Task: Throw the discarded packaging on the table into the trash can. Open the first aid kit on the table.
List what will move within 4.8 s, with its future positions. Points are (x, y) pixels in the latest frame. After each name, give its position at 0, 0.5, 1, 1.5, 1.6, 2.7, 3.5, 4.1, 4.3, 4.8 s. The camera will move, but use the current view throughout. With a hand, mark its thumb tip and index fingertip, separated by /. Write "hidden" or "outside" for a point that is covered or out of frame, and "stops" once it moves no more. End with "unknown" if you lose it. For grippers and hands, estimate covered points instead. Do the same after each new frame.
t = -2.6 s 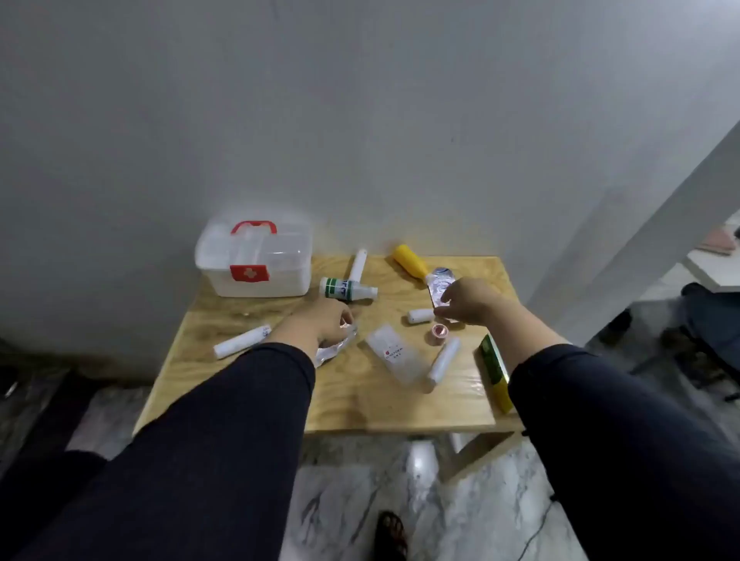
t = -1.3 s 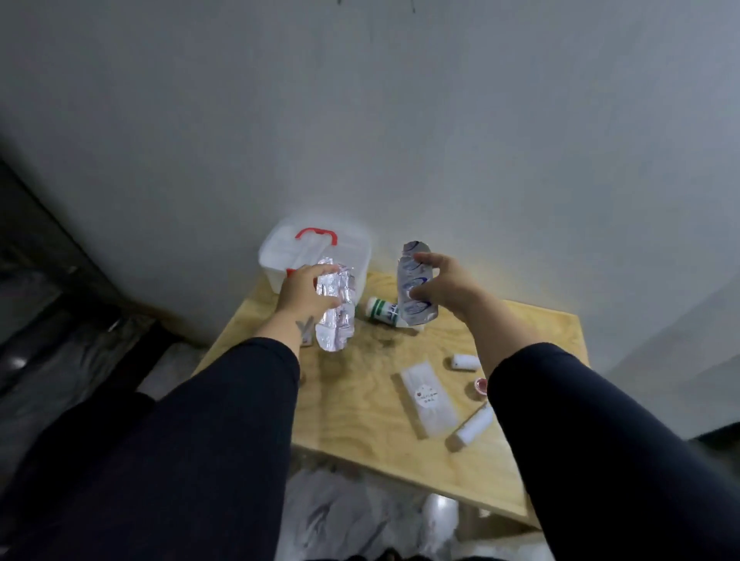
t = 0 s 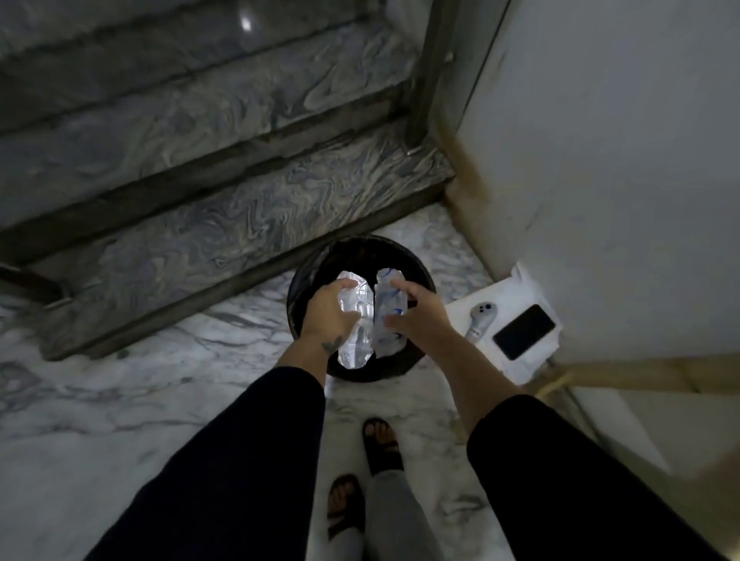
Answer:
silver foil wrapper: (356, 320) (363, 302) hidden hidden hidden hidden hidden hidden hidden hidden
left hand: (356, 316)/(354, 288) (366, 309)/(364, 288) (531, 328)/(537, 280) outside outside outside unknown
right hand: (386, 320)/(393, 283) (393, 317)/(401, 281) (635, 379)/(653, 294) outside outside outside unknown

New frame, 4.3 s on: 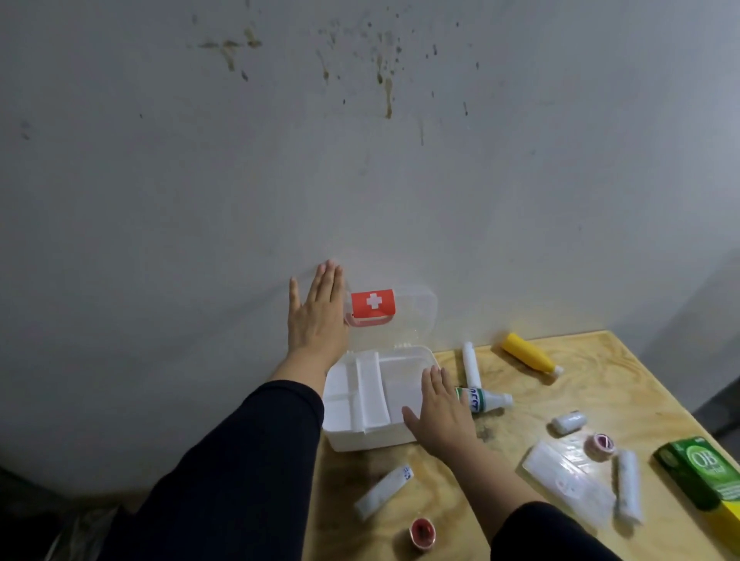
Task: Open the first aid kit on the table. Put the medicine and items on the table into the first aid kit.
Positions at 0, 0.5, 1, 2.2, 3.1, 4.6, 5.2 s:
first aid kit with clear lid: (379, 361) (387, 377) (376, 361) stops
green and yellow carton: (705, 481) (705, 481) (705, 481) (621, 363) (400, 384) (402, 412) (402, 412)
clear flat plastic packet: (568, 484) (568, 484) (568, 484) (568, 484) hidden (557, 475) (468, 381)
left hand: (340, 308)/(332, 260) (383, 332)/(393, 287) (534, 454)/(536, 428) (568, 414)/(559, 388) (407, 417)/(364, 372) (401, 424)/(363, 378) (405, 425)/(364, 378)
right hand: (402, 401)/(428, 363) (432, 396)/(447, 360) (631, 485)/(637, 459) (658, 383)/(647, 355) (413, 385)/(402, 366) (571, 503)/(564, 468) (483, 399)/(470, 365)

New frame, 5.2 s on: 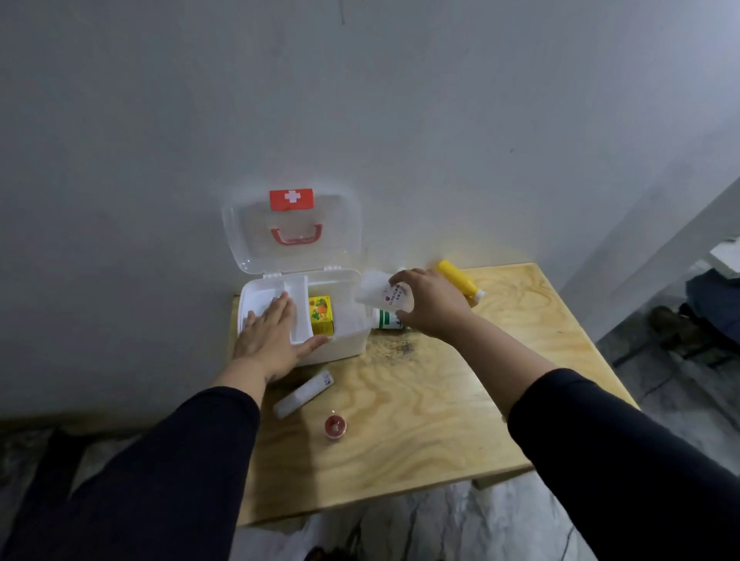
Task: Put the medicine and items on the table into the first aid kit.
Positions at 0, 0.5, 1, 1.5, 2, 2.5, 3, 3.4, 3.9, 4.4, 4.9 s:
clear flat plastic packet: (385, 293) (329, 300) (318, 305) stops
white bottle with green label: (391, 319) (391, 319) (391, 319) (391, 319) (400, 318) (407, 304) (358, 255) (347, 300) (346, 292) stops
left hand: (325, 335)/(290, 294) (325, 331)/(287, 292) (322, 330)/(292, 291) (324, 331)/(301, 294) (324, 331)/(304, 291) (323, 332)/(303, 292) (324, 330)/(301, 291) (325, 330)/(303, 292) (309, 310)/(284, 278) (308, 350)/(292, 314) (412, 303)/(406, 301)
right hand: (398, 310)/(391, 280) (341, 302)/(327, 285) (311, 313)/(307, 294) (350, 280)/(347, 265) (429, 325)/(417, 310) (414, 286)/(410, 275) (365, 232)/(361, 216) (349, 280)/(341, 269) (336, 290)/(327, 275) (350, 327)/(337, 316) (462, 307)/(457, 295)

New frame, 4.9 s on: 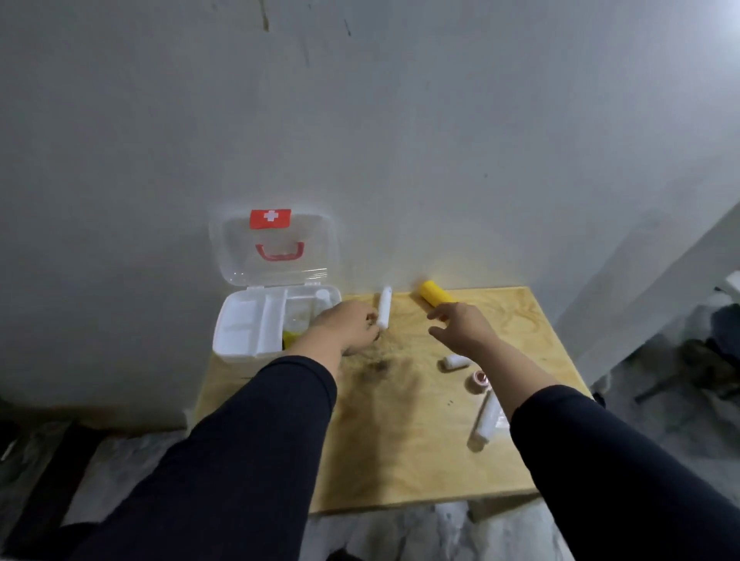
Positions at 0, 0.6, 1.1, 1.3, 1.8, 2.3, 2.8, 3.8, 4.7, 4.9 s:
yellow bottle with white cap: (437, 296) (443, 297) (464, 284) (445, 283) (345, 285) (322, 323) (327, 327) stops
long white bandage roll: (488, 418) (488, 418) (488, 418) (488, 418) (488, 418) (488, 418) (488, 418) (510, 372) (404, 290) (402, 292)
left hand: (376, 321)/(375, 318) (419, 319)/(419, 318) (426, 304)/(428, 300) (408, 296)/(406, 291) (323, 317)/(317, 300) (314, 332)/(286, 297) (327, 290)/(322, 271) (413, 349)/(416, 338) (371, 301)/(373, 293) (373, 300)/(374, 292)
right hand: (430, 328)/(429, 315) (455, 316)/(461, 301) (460, 271)/(457, 264) (442, 262)/(440, 257) (344, 257)/(347, 248) (322, 315)/(319, 304) (356, 313)/(356, 304) (508, 376)/(494, 363) (380, 303)/(391, 298) (397, 306)/(396, 298)

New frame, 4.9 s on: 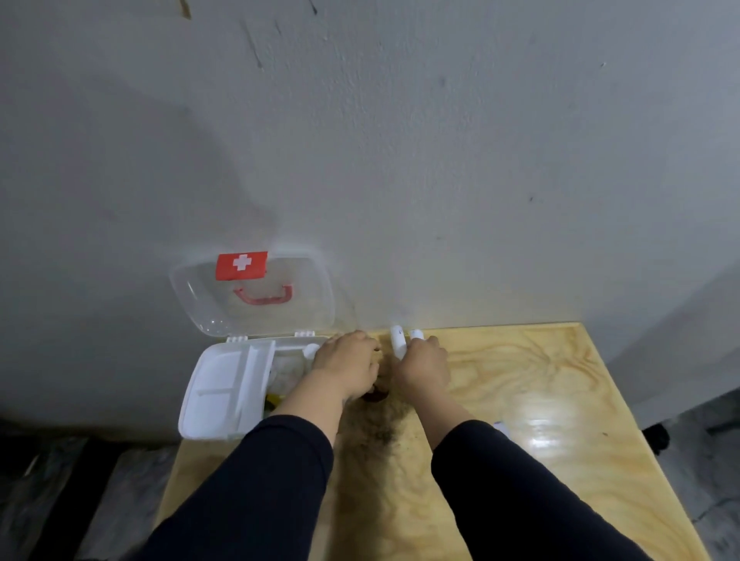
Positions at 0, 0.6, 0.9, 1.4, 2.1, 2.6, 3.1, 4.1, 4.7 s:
long white bandage roll: (417, 338) (392, 322) (295, 336) (256, 349) (269, 400) (274, 413) stops
long white bandage roll: (399, 344) (383, 323) (292, 336) (255, 350) (274, 387) stops
long white bandage roll: (260, 485) (260, 485) (260, 485) (260, 485) (260, 485) (260, 485) (239, 494) (493, 491) (442, 419)
short white bandage roll: (486, 435) (486, 435) (486, 435) (486, 435) (486, 435) (486, 435) (486, 435) (486, 435) (444, 403)
left hand: (378, 358)/(381, 342) (331, 360)/(330, 338) (232, 389)/(232, 359) (223, 420)/(197, 361) (221, 424)/(201, 368) (178, 482)/(193, 431) (183, 537)/(197, 490) (413, 454)/(429, 421) (421, 402)/(431, 379)
right hand: (411, 356)/(410, 341) (378, 324)/(368, 295) (282, 343)/(273, 309) (250, 372)/(240, 343) (272, 417)/(273, 382) (229, 493)/(221, 483) (256, 522)/(233, 508) (488, 478)/(500, 455) (485, 406)/(483, 394)

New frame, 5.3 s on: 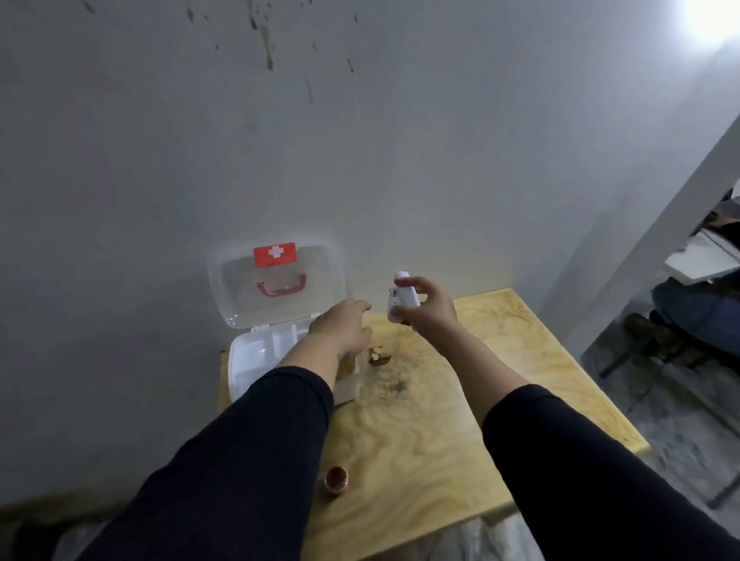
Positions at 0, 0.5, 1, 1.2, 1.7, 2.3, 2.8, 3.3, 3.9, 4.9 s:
long white bandage roll: (404, 294) (283, 350) (282, 373) (284, 365) stops
short white bandage roll: (408, 301) (290, 354) (272, 369) (265, 375) (260, 378) (254, 382) (254, 382) (254, 382) (254, 382) hidden
red and white tape roll: (335, 479) (335, 479) (335, 479) (335, 479) (335, 479) (332, 479) (364, 448) (484, 406) hidden (274, 337)
red and white tape roll: (497, 382) (497, 382) (497, 382) (497, 382) (497, 382) (497, 382) (497, 382) (497, 382) (493, 373) (279, 333)
left hand: (369, 325)/(370, 300) (269, 391)/(236, 348) (270, 394)/(231, 354) (269, 393)/(233, 355) (271, 381)/(263, 351) (306, 512)/(305, 476) (340, 491)/(335, 462) (457, 435)/(441, 412) (474, 396)/(459, 381) (264, 381)/(229, 349)
right hand: (392, 309)/(395, 283) (272, 372)/(272, 337) (284, 356)/(271, 341) (285, 363)/(268, 344) (294, 368)/(283, 355) (329, 498)/(313, 471) (363, 456)/(349, 448) (487, 408)/(472, 400) (494, 372)/(483, 370) (271, 339)/(263, 330)

